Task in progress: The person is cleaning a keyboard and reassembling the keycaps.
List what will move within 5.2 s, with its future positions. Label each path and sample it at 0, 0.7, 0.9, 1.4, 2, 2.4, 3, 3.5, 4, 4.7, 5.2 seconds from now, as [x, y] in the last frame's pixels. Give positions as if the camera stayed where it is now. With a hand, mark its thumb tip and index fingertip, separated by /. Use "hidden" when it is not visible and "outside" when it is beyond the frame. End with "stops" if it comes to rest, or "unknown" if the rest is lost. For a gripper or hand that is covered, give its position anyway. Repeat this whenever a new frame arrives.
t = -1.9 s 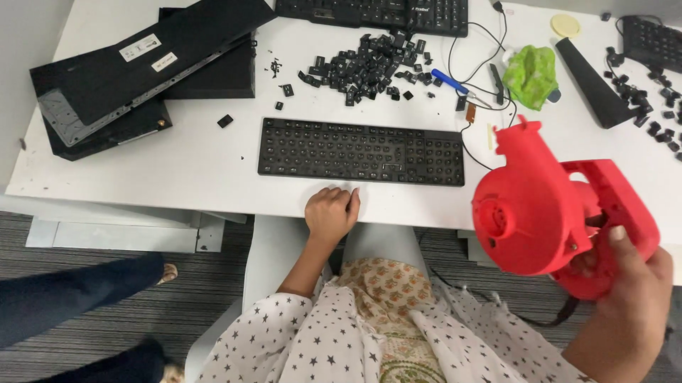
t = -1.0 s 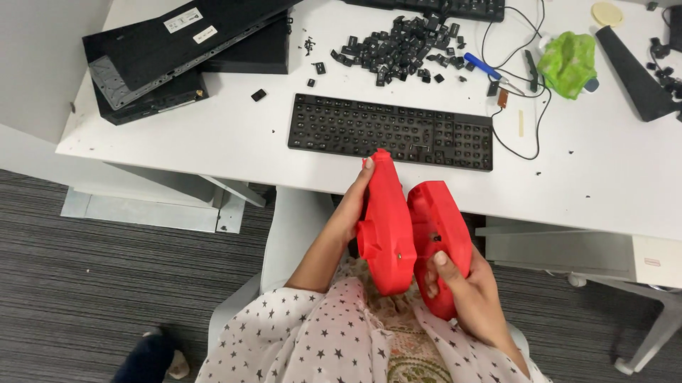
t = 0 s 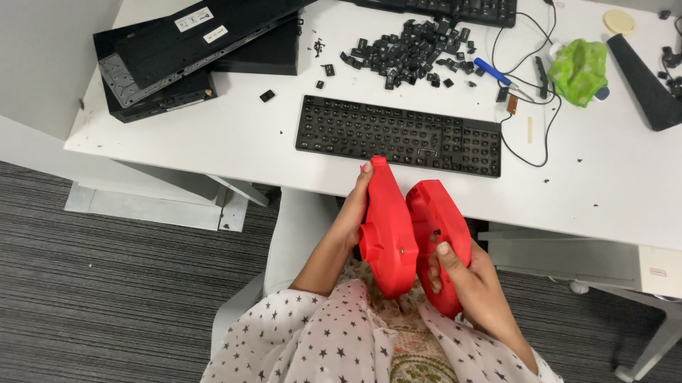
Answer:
red electric air blower: [411, 236] [408, 234] [407, 234] [406, 231] [441, 225] [464, 215] [471, 195] [551, 173] [664, 132] [664, 112] [672, 104]
black keyboard frame without keycaps: [399, 136] [399, 136] [399, 136] [399, 136] [399, 136] [399, 136] [399, 136] [399, 136] [427, 79] [426, 96] [427, 97]
left hand: [365, 163]/[390, 180] [363, 164]/[385, 174] [362, 163]/[384, 174] [361, 164]/[385, 176] [406, 159]/[426, 176] [431, 148]/[448, 172] [428, 136]/[444, 164] [474, 132]/[481, 160] [418, 158]/[419, 126] [425, 174]/[424, 146] [427, 174]/[427, 147]
right hand: [442, 243]/[429, 243] [439, 240]/[426, 242] [437, 240]/[426, 244] [438, 238]/[426, 240] [473, 244]/[458, 253] [491, 243]/[474, 249] [497, 222]/[481, 233] [556, 229]/[549, 229] [662, 215]/[676, 202] [673, 182]/[676, 158] outside

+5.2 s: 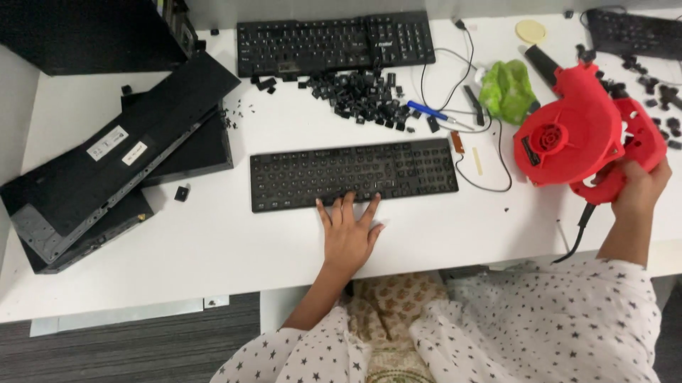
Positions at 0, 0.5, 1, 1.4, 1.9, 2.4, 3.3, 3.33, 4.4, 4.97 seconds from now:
red electric air blower: [586, 135] [582, 139] [543, 140] stops
green cleaning cloth: [507, 91] [507, 91] [504, 84] [463, 144] [387, 172] [409, 167] [319, 173] [311, 178] [321, 185] [434, 185]
left hand: [383, 223]/[376, 196] [379, 222]/[374, 195] [384, 222]/[377, 197] [317, 206]/[273, 178] [308, 203]/[263, 172] [309, 206]/[257, 169] [248, 182]/[270, 180] [248, 183]/[270, 181] [254, 195]/[274, 192] [243, 201]/[264, 199]
right hand: [622, 162]/[623, 146] [645, 149]/[668, 141] [496, 97]/[508, 92] [490, 139]/[485, 124] [395, 175]/[385, 166] [420, 180]/[419, 169] [327, 200]/[313, 194] [330, 197]/[316, 192] [310, 218]/[303, 212] [434, 204]/[424, 186]

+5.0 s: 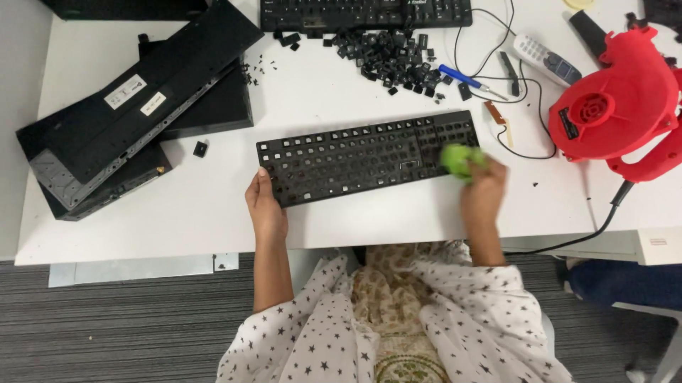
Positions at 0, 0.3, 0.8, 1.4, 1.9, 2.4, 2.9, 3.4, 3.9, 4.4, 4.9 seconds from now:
black keyboard frame without keycaps: [369, 157] [375, 165] [371, 167] [372, 166] [357, 147] [370, 173] [383, 171] [371, 161] [372, 158] [369, 162] [360, 161]
green cleaning cloth: [461, 160] [388, 169] [453, 132] [403, 172] [528, 158] [530, 165] [529, 164] [525, 164] [384, 165] [435, 157] [540, 160]
left hand: [262, 170]/[283, 169] [265, 173]/[284, 171] [262, 177]/[279, 175] [263, 174]/[280, 173] [246, 199]/[250, 183] [254, 231]/[253, 216] [273, 236]/[274, 220] [261, 208]/[262, 197] [274, 191]/[283, 184] [270, 189]/[279, 182] [255, 181]/[271, 182]
right hand: [459, 180]/[449, 161] [365, 190]/[363, 180] [453, 152]/[447, 134] [393, 203]/[374, 189] [547, 177]/[548, 154] [552, 178]/[554, 158] [550, 177]/[552, 158] [544, 177]/[550, 156] [379, 184]/[358, 166] [450, 176]/[431, 156] [535, 175]/[526, 160]

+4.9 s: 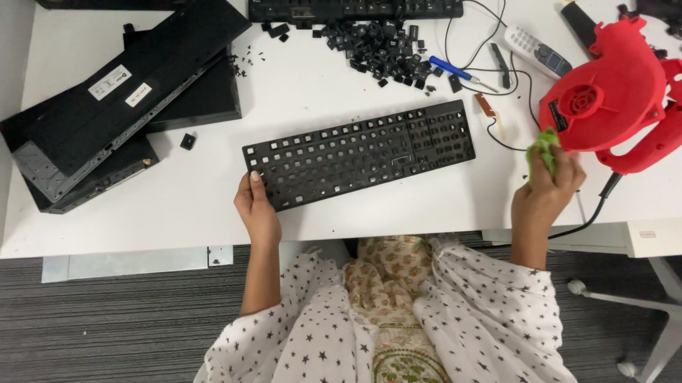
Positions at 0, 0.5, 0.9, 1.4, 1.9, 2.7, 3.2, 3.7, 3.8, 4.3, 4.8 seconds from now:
black keyboard frame without keycaps: [360, 154] [377, 150] [379, 153] [385, 154] stops
green cleaning cloth: [542, 152] [532, 149] [534, 173] stops
black keyboard back cover with white labels: [126, 87] [126, 87] [126, 87] [140, 87] [131, 95] [121, 84] [122, 85] [118, 91] [115, 92] [105, 100] [109, 88]
grey keyboard inner plate: [41, 174] [41, 174] [41, 174] [47, 170] [62, 189] [67, 172] [69, 171] [68, 178] [68, 181] [65, 191] [57, 183]
left hand: [254, 173]/[271, 175] [267, 153]/[263, 147] [272, 153]/[263, 145] [263, 82]/[245, 68] [247, 45]/[249, 31] [291, 84]/[269, 56] [244, 83]/[241, 41] [241, 73]/[232, 39] [243, 71]/[230, 38] [236, 70]/[230, 34] [241, 76]/[237, 33]
right hand: [538, 167]/[529, 152] [505, 164]/[514, 151] [472, 144]/[483, 125] [438, 153]/[445, 140] [450, 152]/[451, 142] [451, 151]/[452, 138] [448, 149]/[451, 136] [450, 151]/[453, 136] stops

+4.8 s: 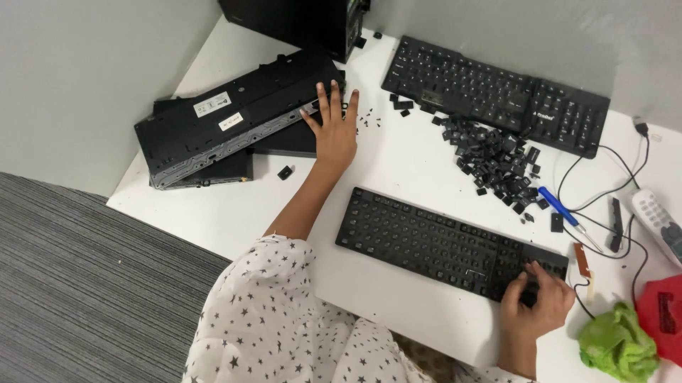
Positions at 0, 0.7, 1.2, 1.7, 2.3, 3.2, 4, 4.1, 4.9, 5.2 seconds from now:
black keyboard back cover with white labels: [233, 111] [241, 128] stops
grey keyboard inner plate: [163, 180] [172, 193] stops
black square keycap: [280, 57] [280, 57] [312, 87] [349, 121] [368, 151] stops
left hand: [341, 126]/[353, 91] [279, 81]/[269, 67] [282, 71]/[270, 56] [347, 128]/[347, 120] [327, 182]/[324, 163] [364, 121]/[377, 92] [373, 65]/[376, 48] [373, 66]/[377, 50] [375, 61]/[372, 39] [372, 65]/[373, 61]

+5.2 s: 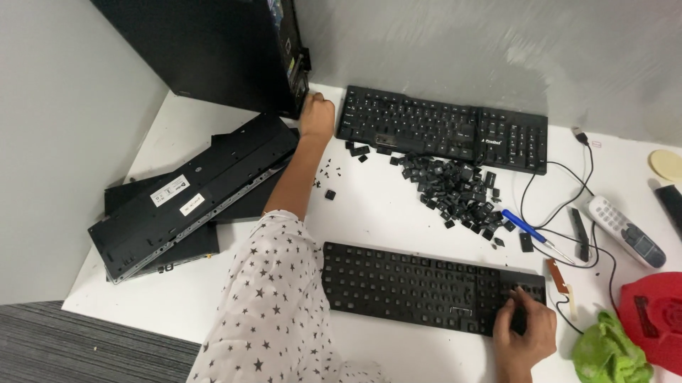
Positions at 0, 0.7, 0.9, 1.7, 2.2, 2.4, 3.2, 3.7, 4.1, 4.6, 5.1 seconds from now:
long black keycap: [359, 151] [359, 151] [359, 151] [374, 160] [406, 194] [406, 194] [406, 194] [408, 193] [400, 189] [396, 185] [396, 185]
left hand: [322, 110]/[323, 106] [372, 172]/[383, 168] [403, 211]/[415, 207] [366, 173]/[372, 158] [376, 201]/[394, 185] [379, 201]/[390, 186] [381, 218]/[383, 207] [406, 198]/[406, 191] [397, 194]/[402, 185] [389, 187]/[393, 181] [382, 196]/[389, 192]
right hand: [512, 301]/[519, 290] [523, 313]/[529, 301] [525, 314]/[531, 302] [522, 311]/[527, 300] [525, 309]/[529, 297] [525, 309]/[529, 297] [525, 309]/[529, 297] [524, 311]/[528, 298] [523, 311]/[529, 299] stops

